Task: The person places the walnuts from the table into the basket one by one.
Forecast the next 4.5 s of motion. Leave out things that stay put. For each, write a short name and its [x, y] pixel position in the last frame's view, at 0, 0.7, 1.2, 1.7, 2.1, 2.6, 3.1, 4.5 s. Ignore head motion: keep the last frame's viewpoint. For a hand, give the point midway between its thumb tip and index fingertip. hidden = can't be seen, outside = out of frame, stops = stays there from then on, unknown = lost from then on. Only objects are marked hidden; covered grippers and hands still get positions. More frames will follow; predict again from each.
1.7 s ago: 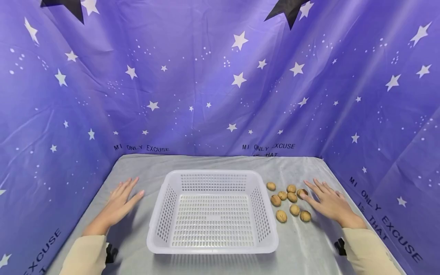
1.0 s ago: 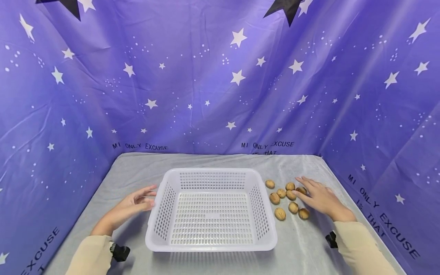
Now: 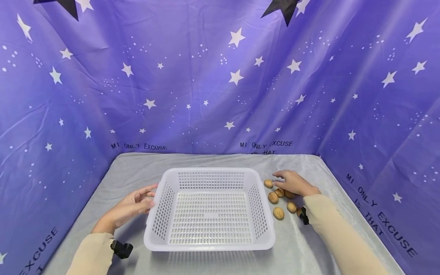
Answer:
brown walnut: [268, 183] [268, 183] [268, 175] [261, 163] [242, 162] [213, 174] [193, 193] [189, 197]
right hand: [277, 180] [270, 182] [270, 175] [263, 163] [244, 162] [213, 175] [194, 194] [216, 178]

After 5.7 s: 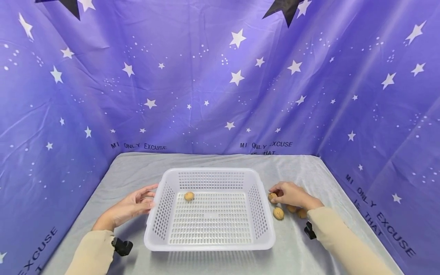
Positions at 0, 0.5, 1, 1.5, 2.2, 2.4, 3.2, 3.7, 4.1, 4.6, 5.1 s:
brown walnut: [273, 197] [273, 197] [273, 177] [252, 169] [212, 186] [206, 191] [203, 196] stops
right hand: [274, 197] [275, 196] [276, 177] [253, 170] [213, 189] [206, 193] [204, 195] [216, 183] [241, 170] [270, 175] [280, 190]

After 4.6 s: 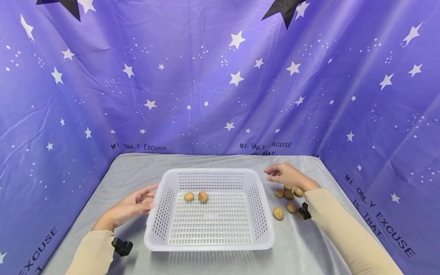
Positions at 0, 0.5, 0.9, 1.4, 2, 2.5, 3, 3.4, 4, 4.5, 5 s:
brown walnut: [278, 193] [278, 193] [278, 193] [278, 184] [264, 172] [236, 173] [220, 187] [216, 197] stops
right hand: [270, 176] [280, 190] [280, 193] [279, 183] [266, 172] [237, 174] [221, 189] [217, 200] [217, 195] [232, 176] [266, 171]

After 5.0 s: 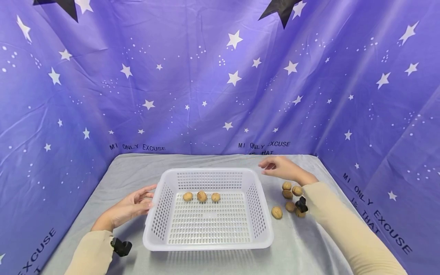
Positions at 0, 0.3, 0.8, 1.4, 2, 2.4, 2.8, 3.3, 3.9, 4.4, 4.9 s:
brown walnut: [297, 191] [297, 191] [297, 191] [298, 190] [286, 175] [269, 169] [246, 171] [227, 183] [229, 196] stops
right hand: [264, 170] [284, 175] [303, 188] [302, 190] [290, 175] [273, 170] [249, 172] [230, 185] [231, 198] [230, 196] [237, 177]

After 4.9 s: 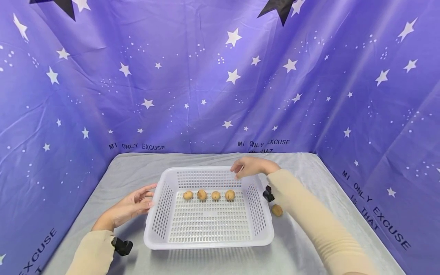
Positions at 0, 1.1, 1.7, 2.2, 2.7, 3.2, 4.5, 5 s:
brown walnut: [286, 183] [286, 183] [286, 183] [285, 180] [268, 160] [236, 165] [185, 211] [185, 212]
right hand: [237, 176] [287, 180] [289, 184] [286, 180] [269, 161] [236, 166] [185, 214] [186, 209]

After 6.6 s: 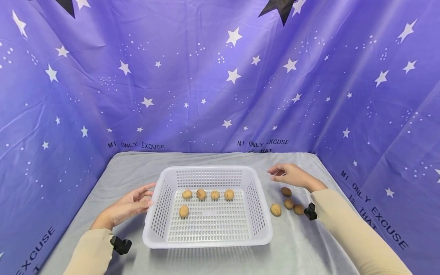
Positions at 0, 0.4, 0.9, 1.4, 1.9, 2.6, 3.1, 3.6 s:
brown walnut: [286, 192] [286, 191] [286, 191] [278, 176] [255, 167] [216, 181] [200, 202] [199, 209]
right hand: [273, 176] [286, 192] [289, 192] [280, 176] [257, 168] [217, 184] [200, 205] [200, 213]

